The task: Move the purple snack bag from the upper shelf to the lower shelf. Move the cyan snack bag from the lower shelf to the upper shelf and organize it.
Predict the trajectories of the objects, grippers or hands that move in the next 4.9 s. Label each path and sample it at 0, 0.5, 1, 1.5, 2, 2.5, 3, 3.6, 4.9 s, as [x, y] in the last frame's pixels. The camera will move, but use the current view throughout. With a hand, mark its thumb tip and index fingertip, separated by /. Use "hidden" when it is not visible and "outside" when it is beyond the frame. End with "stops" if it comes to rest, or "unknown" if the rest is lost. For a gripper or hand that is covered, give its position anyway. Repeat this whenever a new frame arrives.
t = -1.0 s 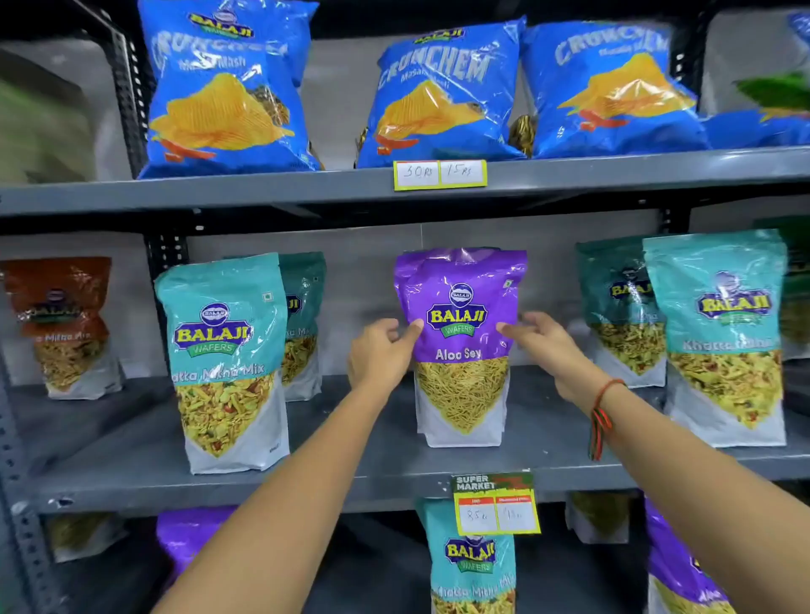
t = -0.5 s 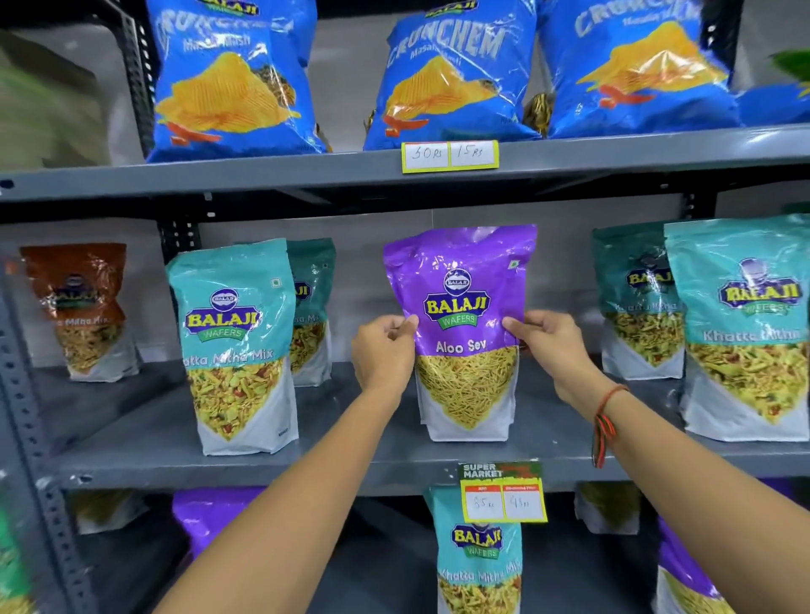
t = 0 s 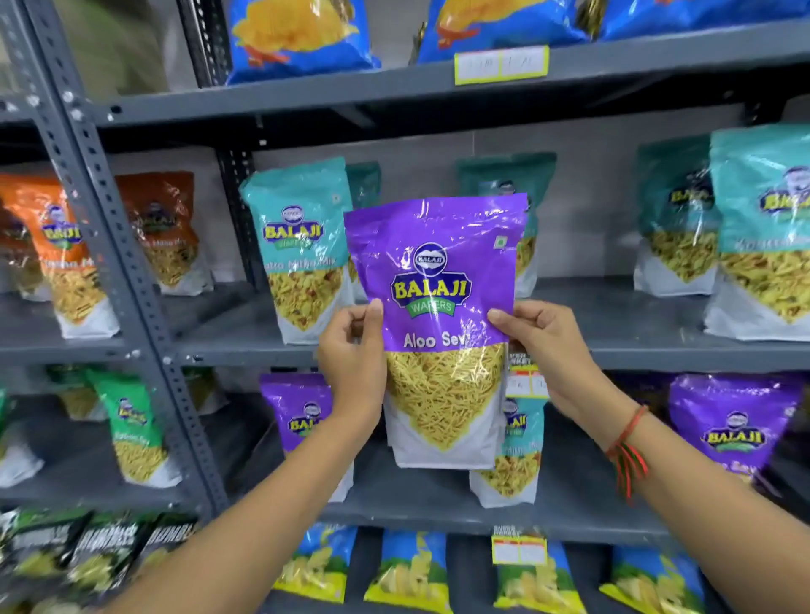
purple Aloo Sev snack bag: [439, 332] [405, 456] [397, 437] [406, 435] stops
cyan Khatta Mitha snack bag: [513, 449] [513, 449] [513, 449] [513, 449] [506, 446] [517, 514] [501, 364] [485, 257] [514, 248]
left hand: [374, 304]/[380, 320] [362, 446]/[364, 455] [365, 431]/[363, 438] [459, 423]/[455, 425] [483, 421]/[474, 445] [487, 492]/[472, 525] [453, 324]/[430, 367] [452, 223]/[456, 232] [493, 321]/[464, 293]
right hand: [489, 317]/[481, 315] [440, 454]/[436, 457] [428, 435]/[424, 437] [501, 446]/[499, 441] [533, 432]/[528, 439] [547, 489]/[557, 519] [548, 333]/[559, 365] [523, 233]/[527, 257] [527, 301]/[555, 263]

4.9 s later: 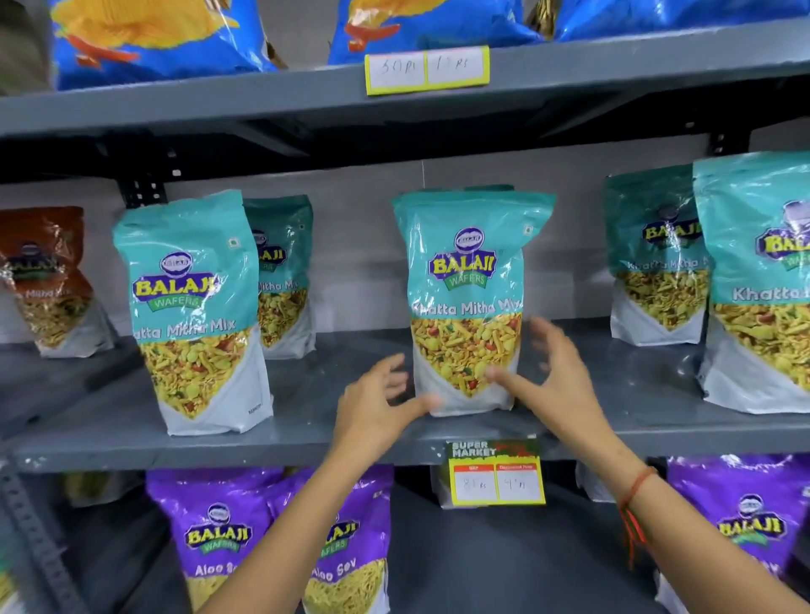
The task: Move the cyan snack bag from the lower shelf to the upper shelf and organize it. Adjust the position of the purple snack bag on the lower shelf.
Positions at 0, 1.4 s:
purple Aloo Sev snack bag: [347, 547] [444, 544]
left hand: [443, 402]/[408, 358] [437, 604]/[412, 573]
right hand: [486, 375]/[519, 320] [473, 613]/[477, 582]

